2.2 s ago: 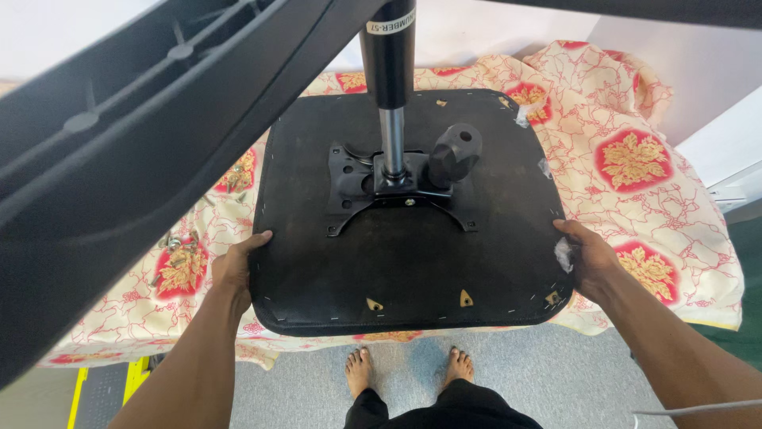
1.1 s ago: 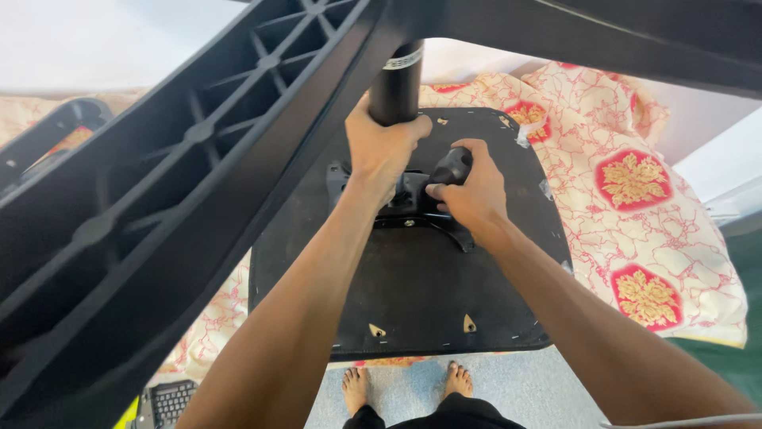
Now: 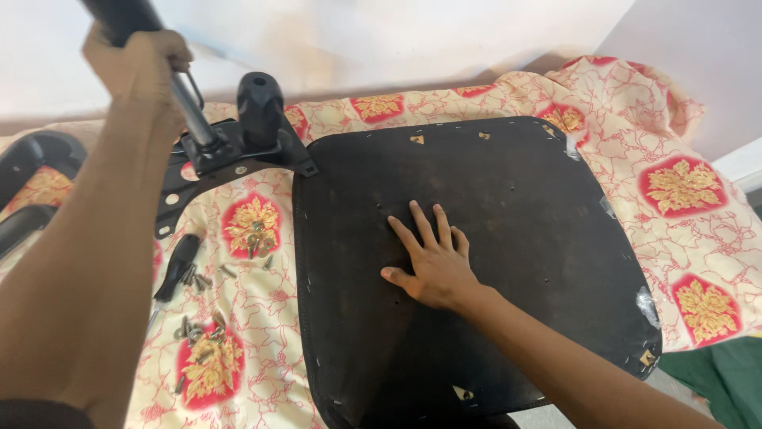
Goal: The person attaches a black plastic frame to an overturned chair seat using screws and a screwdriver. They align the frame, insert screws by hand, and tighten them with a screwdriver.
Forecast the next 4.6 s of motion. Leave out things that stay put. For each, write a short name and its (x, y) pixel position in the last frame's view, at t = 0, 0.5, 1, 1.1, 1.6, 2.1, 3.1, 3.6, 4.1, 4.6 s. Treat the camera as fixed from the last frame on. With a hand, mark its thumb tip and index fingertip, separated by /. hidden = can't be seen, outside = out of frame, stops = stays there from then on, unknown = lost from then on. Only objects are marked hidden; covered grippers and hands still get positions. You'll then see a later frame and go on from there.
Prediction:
chair base with gas lift and mounting plate: (181, 95) (134, 117) (183, 130) (184, 130) (183, 142) stops
black chair seat: (470, 262) (470, 262) (470, 262) (470, 262) (470, 262) (458, 246) (468, 256) (472, 263) (500, 284) (500, 284)
left hand: (176, 42)/(143, 29) (137, 86)/(80, 58) (194, 110)/(165, 84) (192, 111)/(158, 86) (252, 226)/(199, 208) (319, 315)/(297, 318) (299, 347)/(298, 333) (291, 340)/(290, 336) (337, 310)/(291, 280) (297, 319)/(268, 287)
right hand: (383, 274)/(394, 219) (382, 272)/(392, 220) (381, 272)/(391, 219) (382, 271)/(393, 218) (490, 238)/(510, 196) (615, 253)/(593, 263) (620, 248)/(597, 247) (622, 256)/(595, 254) (600, 242)/(632, 214) (359, 335)/(372, 277)

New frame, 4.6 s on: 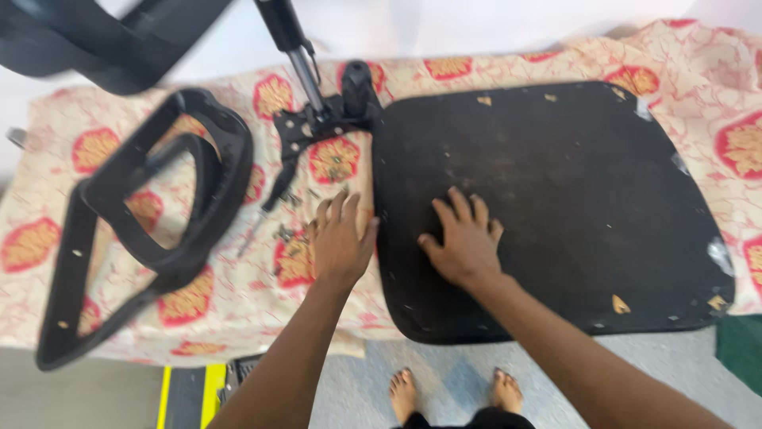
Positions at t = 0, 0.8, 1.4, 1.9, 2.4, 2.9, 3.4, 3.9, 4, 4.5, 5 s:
black plastic armrest frame: (226, 191) (249, 175) (240, 176) (308, 169) (566, 231) outside outside outside outside outside outside
left hand: (374, 224)/(356, 196) (253, 230)/(219, 208) (251, 244)/(223, 240) (313, 291)/(274, 278) (501, 385)/(461, 334) (673, 425)/(693, 356) outside (642, 245)/(619, 257) (640, 259)/(615, 258) (596, 261)/(579, 246) (613, 250)/(602, 231)
right hand: (421, 244)/(438, 201) (402, 234)/(422, 192) (404, 242)/(420, 198) (412, 191)/(416, 173) (531, 257)/(560, 204) outside outside outside outside outside outside

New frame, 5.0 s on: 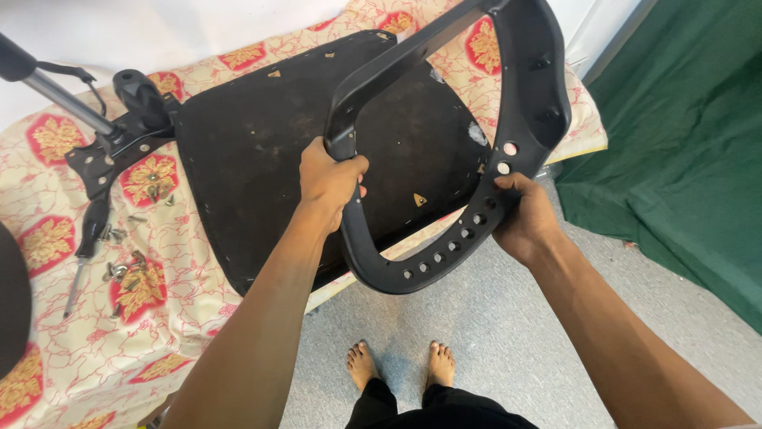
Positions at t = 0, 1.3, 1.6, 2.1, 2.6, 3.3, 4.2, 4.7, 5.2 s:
black plastic armrest frame: (517, 161) (638, 339) (600, 261) (459, 194) (419, 210) (437, 206) (424, 218) (444, 245) (470, 231)
left hand: (362, 167)/(351, 157) (504, 197)/(498, 154) (537, 216)/(526, 239) (427, 218)/(407, 249) (390, 222)/(356, 254) (374, 272)/(346, 235) (359, 290)/(317, 273) (438, 299)/(409, 286) (491, 230)/(484, 223)
right hand: (500, 180)/(491, 174) outside (625, 242)/(613, 230) (396, 276)/(405, 263) (444, 252)/(438, 232) (507, 201)/(504, 170) (497, 200)/(494, 160) (505, 210)/(491, 172) (528, 157)/(519, 111)

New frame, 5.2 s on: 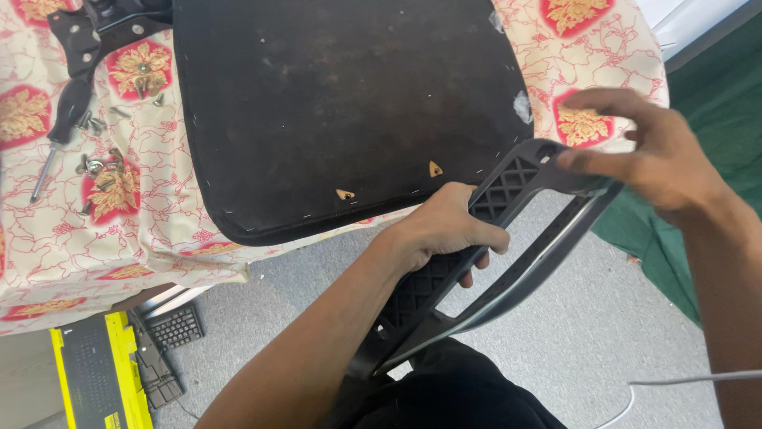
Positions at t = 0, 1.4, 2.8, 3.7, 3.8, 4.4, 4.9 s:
black plastic armrest frame: (476, 244) (359, 133) (288, 57) (274, 52) stops
black plastic armrest frame: outside outside outside outside outside outside (645, 30)
left hand: (500, 247)/(494, 234) (207, 171)/(203, 177) (47, 204)/outside (104, 225)/(49, 228) (135, 237)/(83, 226) (301, 258)/(320, 216) (422, 214)/(438, 224)
right hand: (571, 169)/(582, 110) (381, 162)/(413, 100) (331, 51)/(375, 64) (325, 111)/(336, 101) (294, 105)/(301, 101) (528, 24)/(443, 64) outside/(667, 101)

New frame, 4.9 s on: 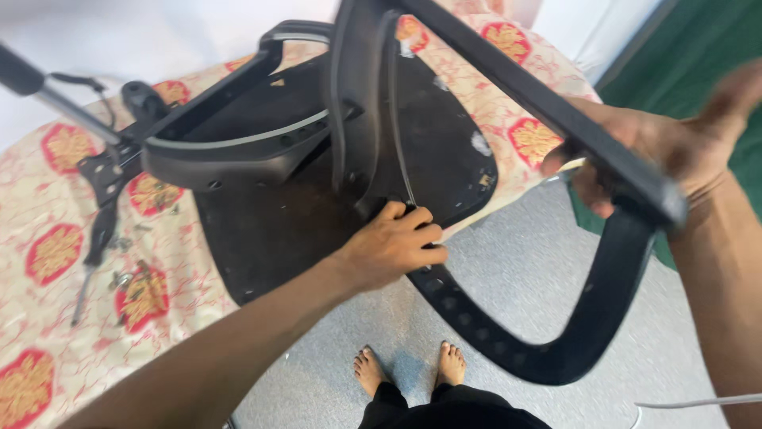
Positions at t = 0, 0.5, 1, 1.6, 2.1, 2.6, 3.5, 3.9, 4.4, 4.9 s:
black plastic armrest frame: (524, 95) (643, 157) (503, 189) (402, 223) (408, 214) (413, 212) stops
left hand: (422, 253)/(437, 258) (468, 189)/(471, 187) (413, 285)/(387, 232) (372, 299)/(338, 245) (377, 291)/(341, 247) (373, 284)/(343, 242) stops
right hand: (743, 105)/(570, 127) (622, 144)/(606, 133) (526, 165)/(524, 164) (411, 220)/(408, 238) (412, 219)/(418, 249) (445, 209)/(449, 247) (495, 190)/(472, 208) (491, 189)/(473, 206) (489, 191)/(476, 211) (495, 189)/(481, 212)

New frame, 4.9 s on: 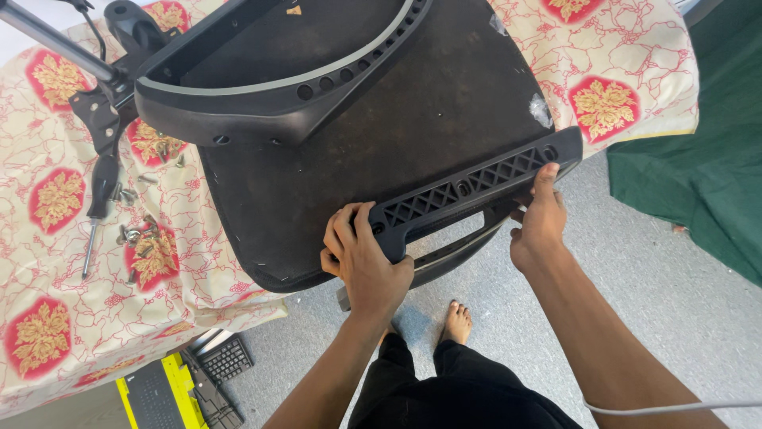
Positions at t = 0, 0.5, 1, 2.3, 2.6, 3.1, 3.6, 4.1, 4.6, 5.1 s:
left hand: (404, 260)/(370, 207) (405, 259)/(371, 206) (401, 257)/(373, 204) (399, 256)/(371, 205) (400, 257)/(370, 206) (412, 251)/(367, 206) (410, 238)/(366, 205) (410, 238)/(364, 209) (392, 243)/(353, 207) (134, 227)/(123, 217)
right hand: (555, 165)/(528, 188) (553, 164)/(527, 186) (552, 166)/(527, 183) (554, 165)/(528, 184) (555, 166)/(527, 187) (554, 166)/(529, 186) (567, 165)/(567, 187) (384, 190)/(384, 184) (376, 215)/(381, 206) (375, 215)/(380, 208)

